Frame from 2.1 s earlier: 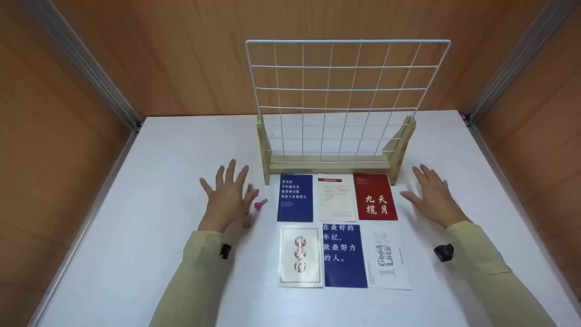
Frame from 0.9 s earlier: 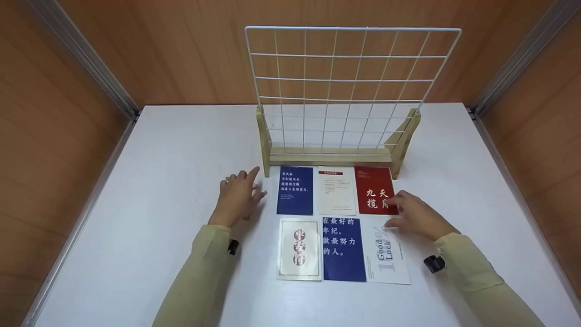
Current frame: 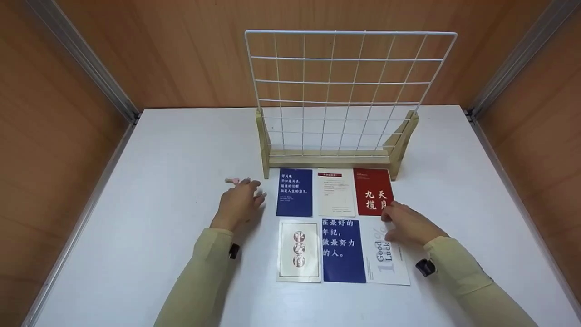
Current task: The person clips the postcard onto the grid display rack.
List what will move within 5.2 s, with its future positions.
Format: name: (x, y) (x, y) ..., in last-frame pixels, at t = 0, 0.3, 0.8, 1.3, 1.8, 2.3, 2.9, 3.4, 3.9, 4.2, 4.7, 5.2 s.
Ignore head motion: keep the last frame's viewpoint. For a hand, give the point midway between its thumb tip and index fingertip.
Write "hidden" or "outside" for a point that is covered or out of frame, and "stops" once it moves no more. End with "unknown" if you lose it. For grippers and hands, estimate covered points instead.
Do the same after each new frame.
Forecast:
right hand: (379, 230) (379, 230) (380, 229) (381, 228) (383, 229) (386, 227) (387, 226) (389, 226) (392, 227) stops

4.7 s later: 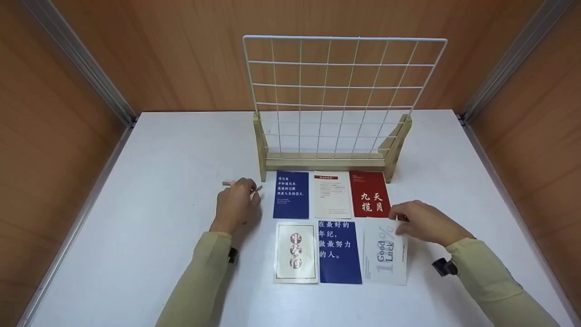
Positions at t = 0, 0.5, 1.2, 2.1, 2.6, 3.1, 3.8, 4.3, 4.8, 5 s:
white Good Luck postcard: (385, 252) (386, 251) (388, 249) (387, 220) (389, 205) (389, 195) (390, 175) (393, 161) (395, 143) (396, 135)
right hand: (389, 230) (388, 229) (393, 228) (398, 202) (401, 190) (402, 179) (405, 161) (407, 147) (411, 129) (412, 121)

